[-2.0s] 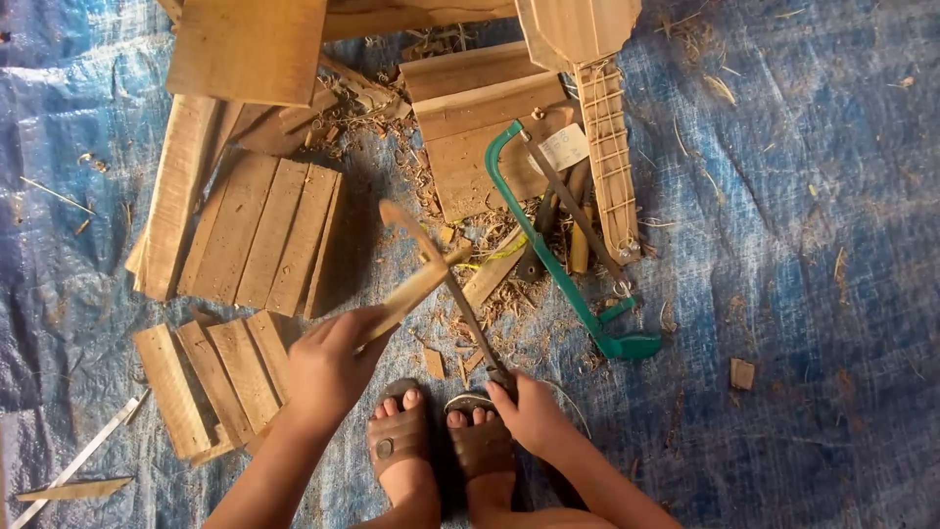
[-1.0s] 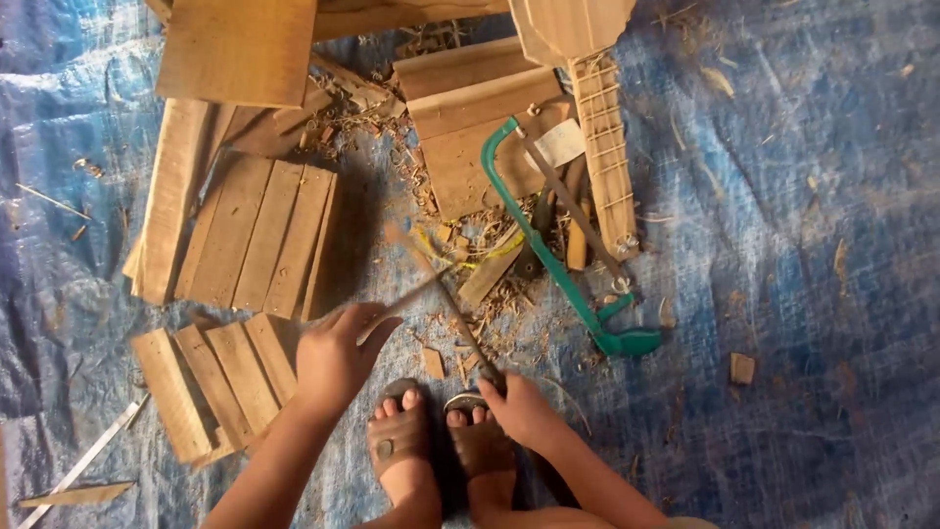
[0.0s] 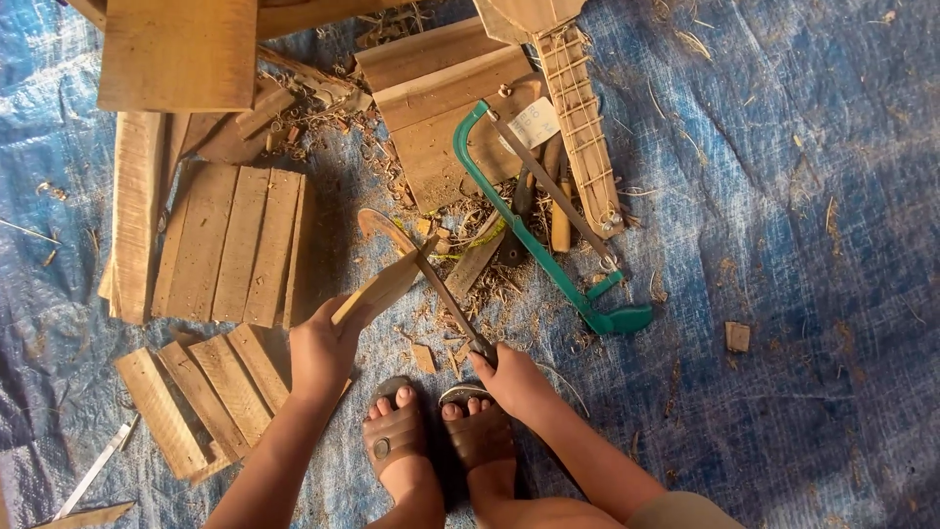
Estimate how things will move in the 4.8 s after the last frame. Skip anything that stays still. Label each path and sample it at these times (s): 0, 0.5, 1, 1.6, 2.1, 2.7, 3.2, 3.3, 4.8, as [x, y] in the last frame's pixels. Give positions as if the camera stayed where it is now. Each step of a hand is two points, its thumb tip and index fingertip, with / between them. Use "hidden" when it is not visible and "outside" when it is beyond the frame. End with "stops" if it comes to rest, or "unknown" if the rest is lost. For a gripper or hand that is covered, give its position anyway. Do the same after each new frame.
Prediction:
thin wooden board with cut corners: [382, 289] [382, 287] [376, 295] [381, 312] [373, 305] [362, 314] [352, 311] [355, 311] [361, 310]
left hand: [365, 312]/[354, 299] [369, 306]/[358, 299] [359, 311]/[349, 303] [371, 340]/[351, 339] [362, 335]/[346, 328] [343, 324]/[316, 335] [340, 329]/[319, 327] [340, 328]/[322, 327] [348, 329]/[332, 326]

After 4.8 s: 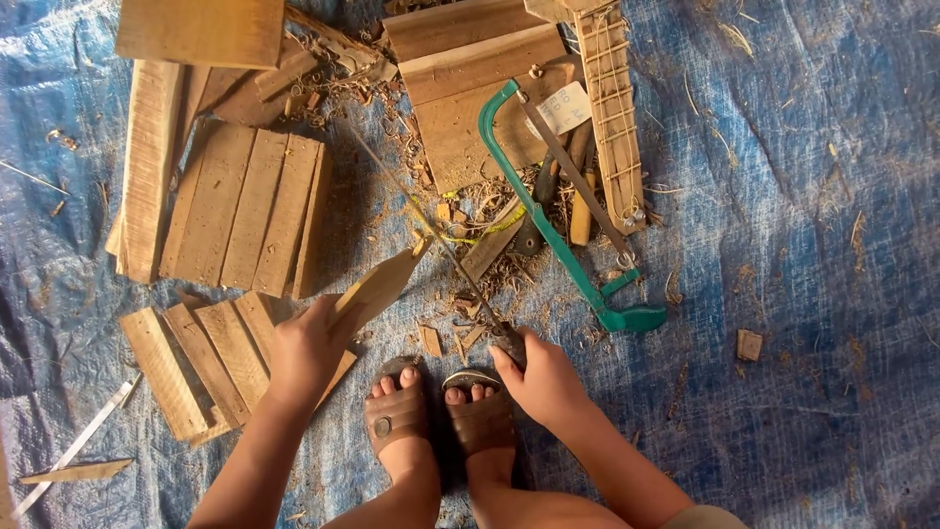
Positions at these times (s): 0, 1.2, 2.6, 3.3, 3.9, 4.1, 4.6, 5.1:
hooked billhook knife with long dark handle: [485, 306] [497, 300] [483, 308] [452, 333] [456, 315] [465, 307] [467, 326] [473, 308]
left hand: [362, 309]/[346, 305] [374, 314]/[366, 312] [353, 320]/[339, 316] [338, 316]/[329, 297] [365, 294]/[358, 296] [368, 297]/[353, 298] [374, 309]/[362, 313] [382, 312]/[380, 315]
right hand: [492, 350]/[509, 342] [502, 338]/[511, 345] [493, 349]/[513, 341] [466, 370]/[481, 370] [474, 353]/[494, 341] [481, 346]/[501, 339] [482, 363]/[504, 373] [480, 342]/[509, 335]

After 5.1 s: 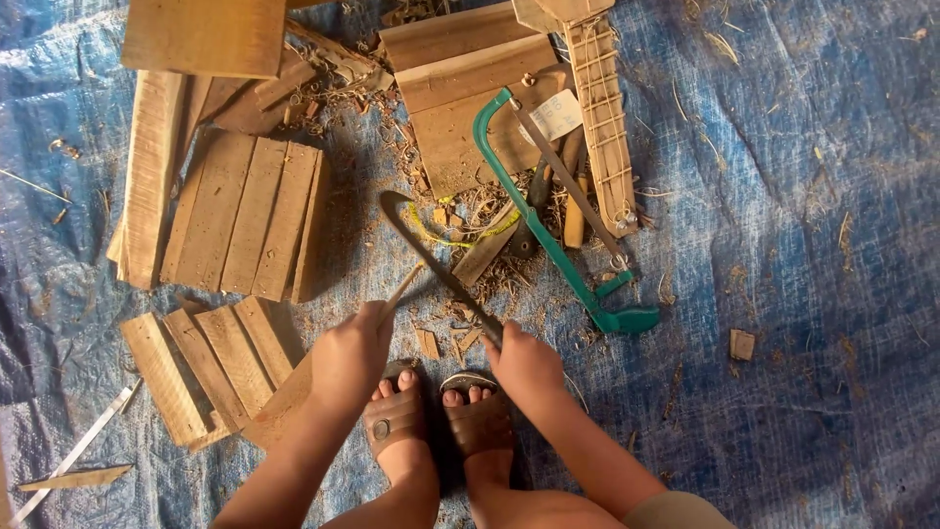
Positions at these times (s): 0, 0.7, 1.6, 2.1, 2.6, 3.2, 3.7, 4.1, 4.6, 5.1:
hooked billhook knife with long dark handle: [476, 310] [466, 324] [467, 326] [489, 304] [460, 323] [466, 322] [471, 329] [473, 330] [463, 319] [467, 312]
thin wooden board with cut corners: [391, 303] [391, 301] [390, 305] [391, 305] [389, 307] [390, 308] [395, 310] [382, 308] [363, 305] [367, 298]
left hand: [386, 313]/[384, 316] [389, 312]/[374, 315] [388, 314]/[378, 323] [385, 319]/[376, 320] [381, 322]/[373, 324] [373, 326]/[369, 327] [375, 339]/[369, 326] [361, 329]/[353, 323] [335, 301]/[315, 315] [350, 310]/[331, 312]
right hand: [483, 344]/[512, 337] [479, 356]/[504, 348] [482, 360]/[504, 358] [495, 338]/[511, 339] [472, 360]/[489, 365] [479, 358]/[494, 363] [486, 365]/[504, 374] [482, 363]/[495, 377] [478, 354]/[483, 355] [474, 352]/[490, 344]

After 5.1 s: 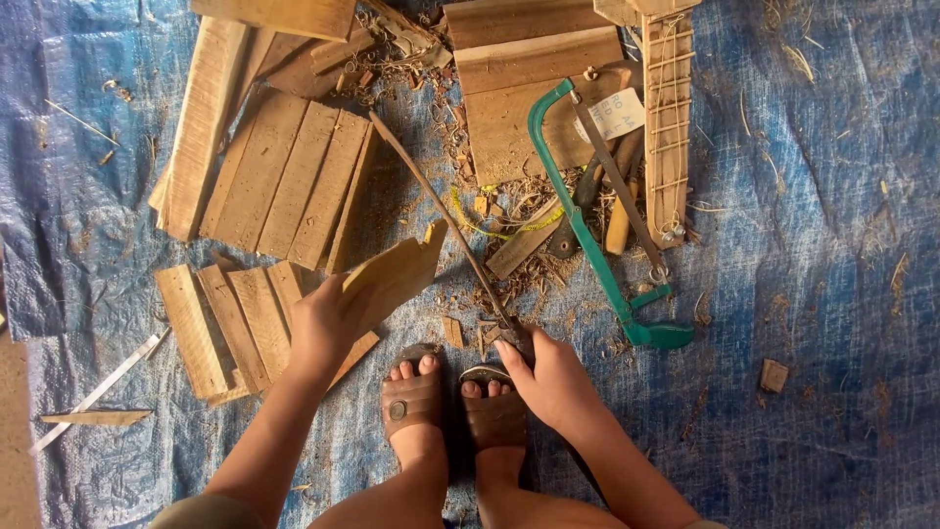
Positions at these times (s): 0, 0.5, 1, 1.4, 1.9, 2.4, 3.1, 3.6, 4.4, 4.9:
hooked billhook knife with long dark handle: [495, 304] [496, 311] [491, 314] [483, 325] [507, 309] [499, 319] [500, 323] [495, 311] [485, 325] [498, 314]
thin wooden board with cut corners: [392, 278] [400, 274] [402, 276] [403, 280] [411, 280] [422, 277] [424, 282] [405, 287] [400, 289] [412, 269]
left hand: [375, 288]/[355, 288] [375, 293]/[362, 290] [394, 291]/[379, 289] [391, 295]/[378, 291] [398, 296]/[394, 289] [402, 299]/[395, 291] [405, 302]/[402, 294] [381, 289]/[359, 287] [384, 291]/[359, 291] [389, 283]/[370, 275]
right hand: [499, 346]/[513, 338] [505, 357]/[524, 370] [497, 358]/[515, 351] [494, 362]/[516, 354] [517, 345]/[537, 339] [508, 352]/[522, 353] [506, 357]/[519, 367] [502, 348]/[500, 358] [494, 356]/[502, 367] [501, 346]/[517, 342]

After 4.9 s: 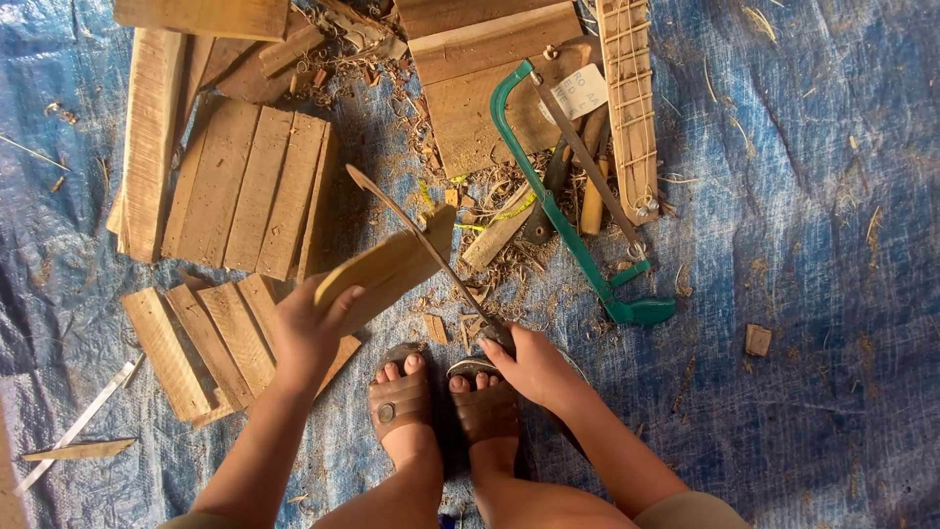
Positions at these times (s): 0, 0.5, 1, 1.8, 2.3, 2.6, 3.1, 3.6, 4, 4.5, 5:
thin wooden board with cut corners: [388, 272] [394, 291] [404, 280] [409, 264] [384, 282] [397, 278] [399, 272] [403, 289] [409, 289] [412, 285] [408, 292]
left hand: [365, 288]/[346, 281] [373, 311]/[366, 293] [385, 311]/[377, 298] [376, 325]/[327, 274] [335, 368]/[298, 280] [285, 361]/[255, 267] [383, 297]/[377, 273] [380, 321]/[378, 311] [392, 317]/[384, 302] [396, 311]/[385, 299] [387, 315]/[381, 301]
right hand: [483, 342]/[501, 337] [485, 354]/[501, 350] [488, 347]/[510, 342] [500, 338]/[519, 344] [483, 354]/[502, 371] [488, 348]/[499, 370] [485, 349]/[497, 362] [488, 352]/[507, 359] [492, 363]/[511, 381] stops

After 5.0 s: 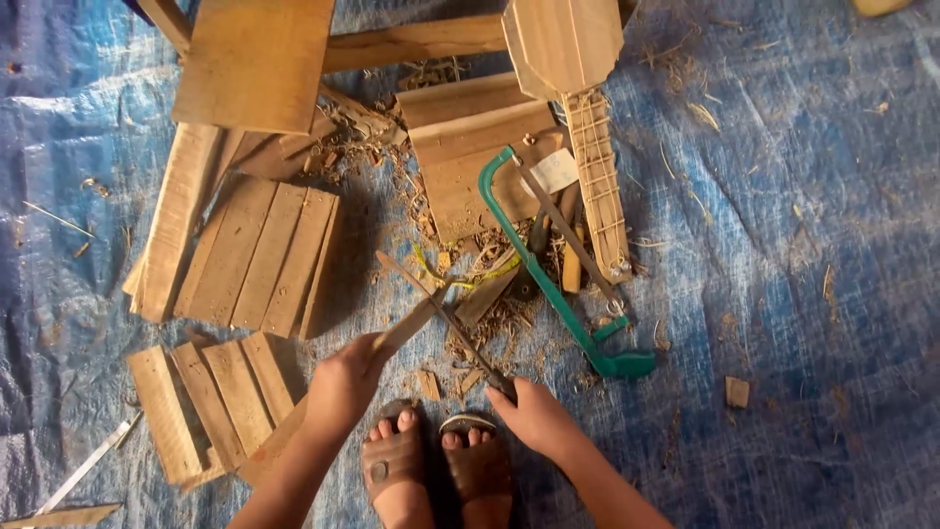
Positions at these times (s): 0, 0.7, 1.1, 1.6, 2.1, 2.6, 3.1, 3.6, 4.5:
hooked billhook knife with long dark handle: [479, 360] [482, 358] [482, 346] [469, 337] [487, 337] [497, 330] [475, 348] [483, 349] [467, 355]
thin wooden board with cut corners: [407, 326] [400, 316] [406, 311] [407, 305] [412, 312] [412, 310] [408, 312] [403, 321] [398, 326]
left hand: [387, 349]/[380, 336] [395, 357]/[358, 296] [401, 326]/[397, 307] [404, 316]/[390, 305] [402, 326]/[390, 312] [394, 327]/[383, 313] [392, 330]/[382, 312] [395, 347]/[391, 324] [379, 357]/[381, 337]
right hand: [490, 394]/[507, 414] [484, 390]/[499, 413] [496, 378]/[508, 387] [474, 370]/[492, 377] [497, 369]/[517, 372] [502, 358]/[503, 370] [484, 377]/[489, 392] [491, 380]/[505, 391] [481, 386]/[501, 399]

